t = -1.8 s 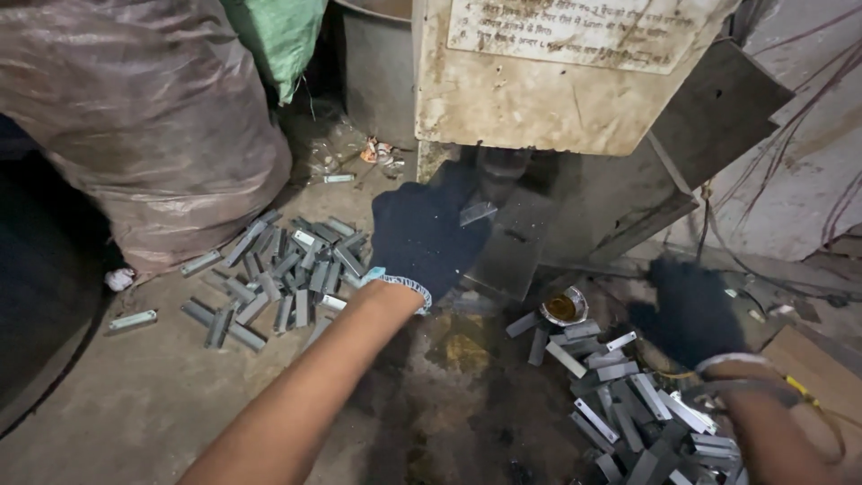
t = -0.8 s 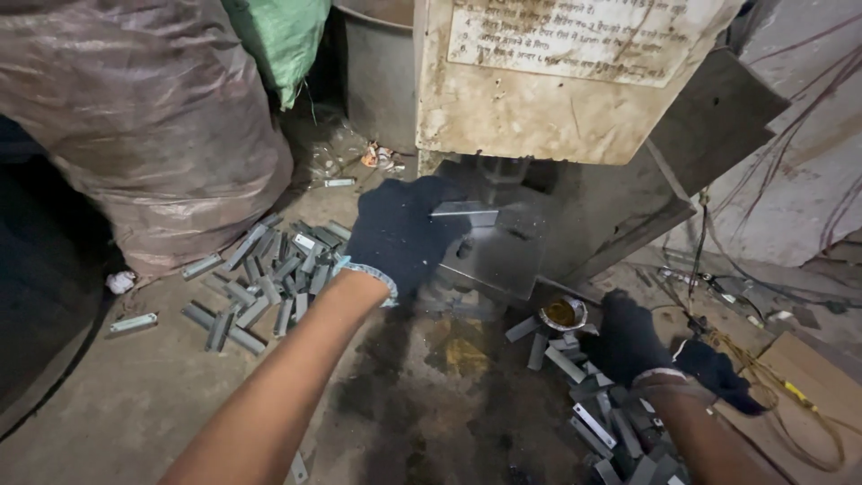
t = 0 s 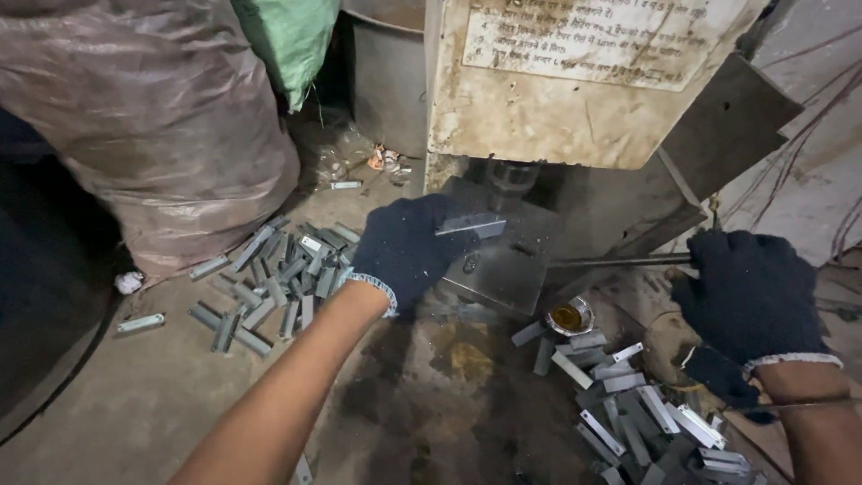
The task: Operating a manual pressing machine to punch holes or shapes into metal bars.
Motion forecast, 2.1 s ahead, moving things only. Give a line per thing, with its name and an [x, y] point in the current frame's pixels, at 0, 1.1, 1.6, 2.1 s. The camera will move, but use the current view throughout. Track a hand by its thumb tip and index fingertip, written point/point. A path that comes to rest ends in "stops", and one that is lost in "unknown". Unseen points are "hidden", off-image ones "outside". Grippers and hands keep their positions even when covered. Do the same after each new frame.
dark steel press lever: [653, 260] [630, 288] [620, 289] [598, 302]
left hand: [477, 239]/[451, 208] [478, 249]/[466, 238] [467, 216]/[458, 201] [469, 214]/[468, 187]
right hand: [677, 282]/[705, 263] [643, 322]/[664, 295] [622, 328]/[646, 300] [596, 342]/[621, 314]

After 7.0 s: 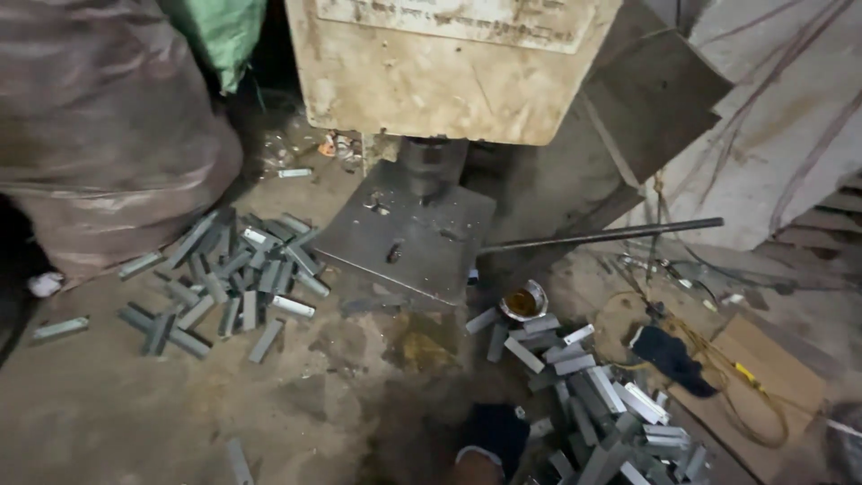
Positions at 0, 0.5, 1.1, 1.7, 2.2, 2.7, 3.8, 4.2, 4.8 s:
dark steel press lever: [603, 236] [603, 236] [603, 236] [601, 258] [583, 281] [561, 291] [605, 253] stops
grey metal channel bar: hidden [513, 419] [335, 218] [417, 228] [412, 226] [410, 211] [404, 226] [408, 227] [404, 235]
left hand: outside [487, 449]/[492, 436] [322, 242]/[319, 207] [414, 243]/[403, 220] [397, 235]/[400, 210] [394, 216]/[395, 181] [386, 242]/[388, 219] [388, 231]/[382, 227] [395, 257]/[384, 233]

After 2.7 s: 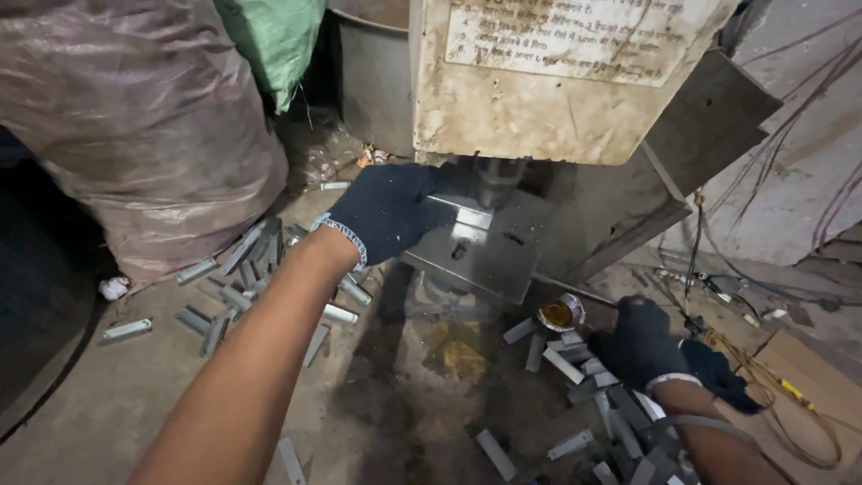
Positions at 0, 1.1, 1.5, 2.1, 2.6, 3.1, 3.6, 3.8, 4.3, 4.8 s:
dark steel press lever: [590, 296] [637, 258] [632, 261] [634, 261] [612, 280] [589, 290] [608, 282] [641, 254] [633, 256] [633, 257]
grey metal channel bar: [462, 213] [459, 226] [465, 227] [461, 235] [461, 216] [457, 210] [452, 211] [456, 211] [455, 209] [346, 201]
left hand: [449, 217]/[448, 186] [444, 241]/[444, 220] [448, 230]/[440, 227] [452, 254]/[442, 233] [439, 218]/[438, 204] [433, 200]/[431, 189] [429, 206]/[428, 192] [433, 210]/[427, 193] [435, 206]/[424, 180] [342, 173]/[355, 168]
right hand: [583, 333]/[620, 321] [656, 281]/[684, 253] [651, 290]/[681, 259] [649, 284]/[681, 258] [616, 323]/[646, 283] [583, 338]/[620, 313] [626, 301]/[641, 291] [662, 275]/[689, 255] [646, 272]/[679, 252] [646, 278]/[681, 254]

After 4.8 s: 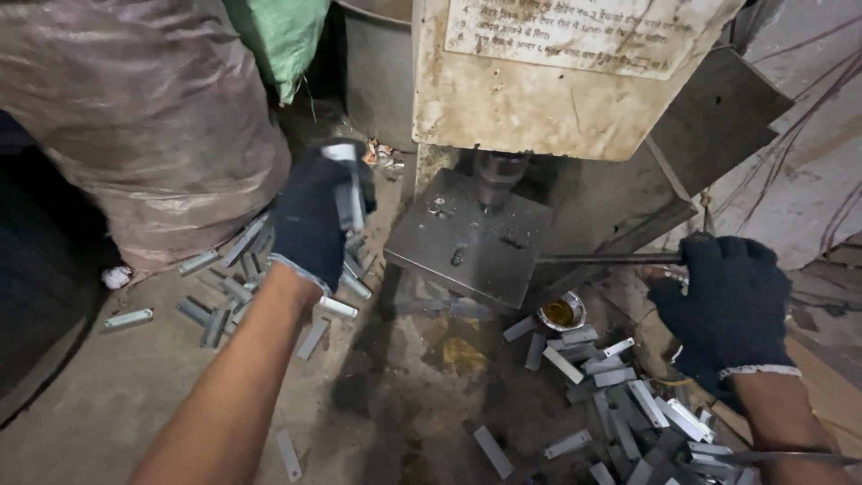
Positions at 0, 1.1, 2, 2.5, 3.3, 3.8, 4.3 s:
dark steel press lever: [640, 259] [608, 283] [633, 260] [637, 261] [637, 260] [639, 263] [625, 273]
grey metal channel bar: [350, 195] [469, 214] [465, 217] [467, 219] stops
left hand: [347, 167]/[360, 162] [460, 207]/[453, 192] [456, 229]/[459, 206] [452, 220]/[456, 196] [456, 241]/[461, 211] [454, 235]/[459, 215] [452, 233]/[455, 217]
right hand: [653, 280]/[689, 256] [609, 325]/[638, 291] [653, 285]/[677, 261] [652, 292]/[685, 262] [651, 297]/[685, 256] [650, 297]/[680, 258] [632, 311]/[662, 279]

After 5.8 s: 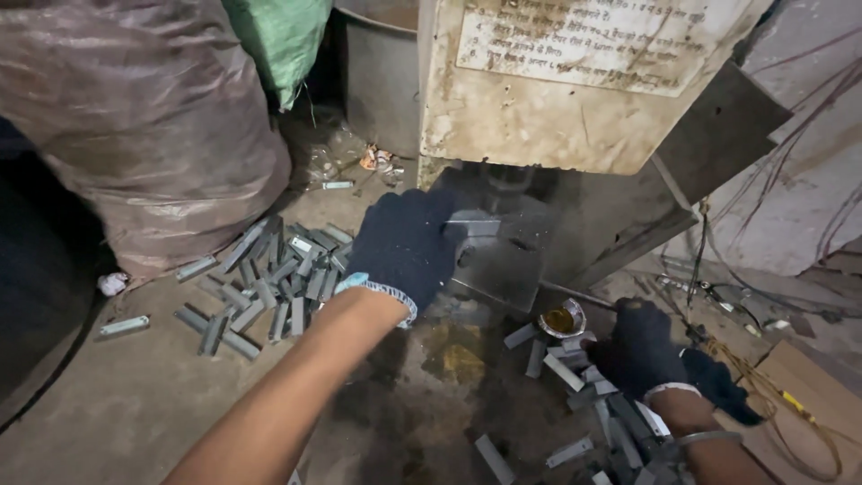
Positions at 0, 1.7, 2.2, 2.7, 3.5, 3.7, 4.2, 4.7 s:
dark steel press lever: [593, 299] [662, 250] [662, 250] [662, 250] [662, 250] [662, 250] [660, 262] [633, 271]
grey metal channel bar: [471, 225] [443, 236] [416, 222] [371, 231] [291, 247] stops
grey metal channel bar: hidden hidden hidden [316, 330] [436, 223] [460, 233] [472, 231] [469, 238]
left hand: [460, 232]/[451, 210] [417, 256]/[395, 171] [366, 236]/[381, 223] [303, 338]/[295, 339] [431, 226]/[426, 215] [454, 233]/[443, 222] [465, 248]/[445, 235] [466, 252]/[442, 244]

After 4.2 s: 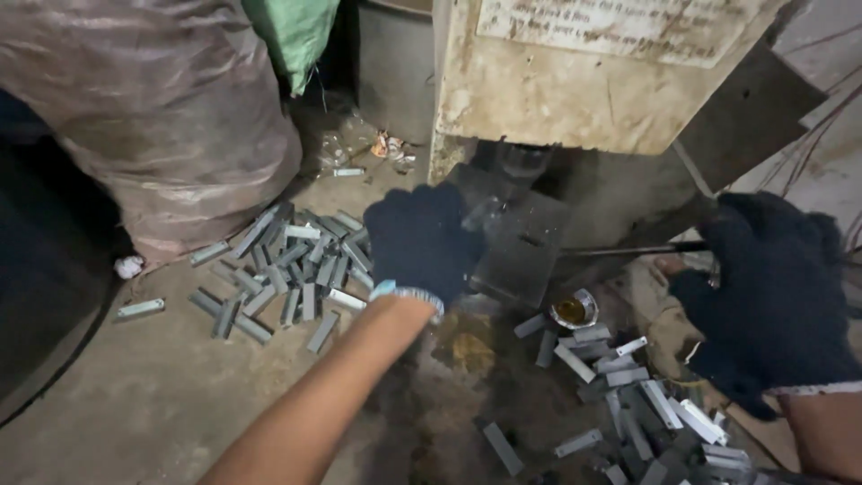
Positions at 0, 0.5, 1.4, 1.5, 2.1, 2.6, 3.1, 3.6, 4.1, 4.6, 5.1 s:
dark steel press lever: [680, 248] [649, 257] [601, 288] [595, 289] [657, 254] [654, 253] [654, 257] [643, 263] [629, 274] [600, 286] [613, 280]
grey metal channel bar: [482, 214] [479, 222] [478, 198] [477, 197] [472, 201] [470, 212] [473, 219] [473, 214] [479, 210] [481, 205] [470, 201]
left hand: [474, 233]/[454, 218] [476, 236]/[451, 228] [462, 193]/[456, 168] [462, 194]/[457, 166] [462, 197]/[452, 176] [452, 216]/[453, 192] [458, 229]/[466, 202] [467, 221]/[469, 196] [474, 215]/[466, 173] [470, 213]/[465, 183] [470, 209]/[470, 166]
right hand: [671, 278]/[700, 234] [651, 298]/[680, 257] [594, 340]/[624, 302] [588, 344]/[620, 301] [664, 287]/[698, 253] [661, 287]/[696, 253] [661, 287]/[695, 257] [646, 297]/[680, 267] [623, 317]/[656, 282] [598, 329]/[625, 306] [619, 310]/[637, 280]

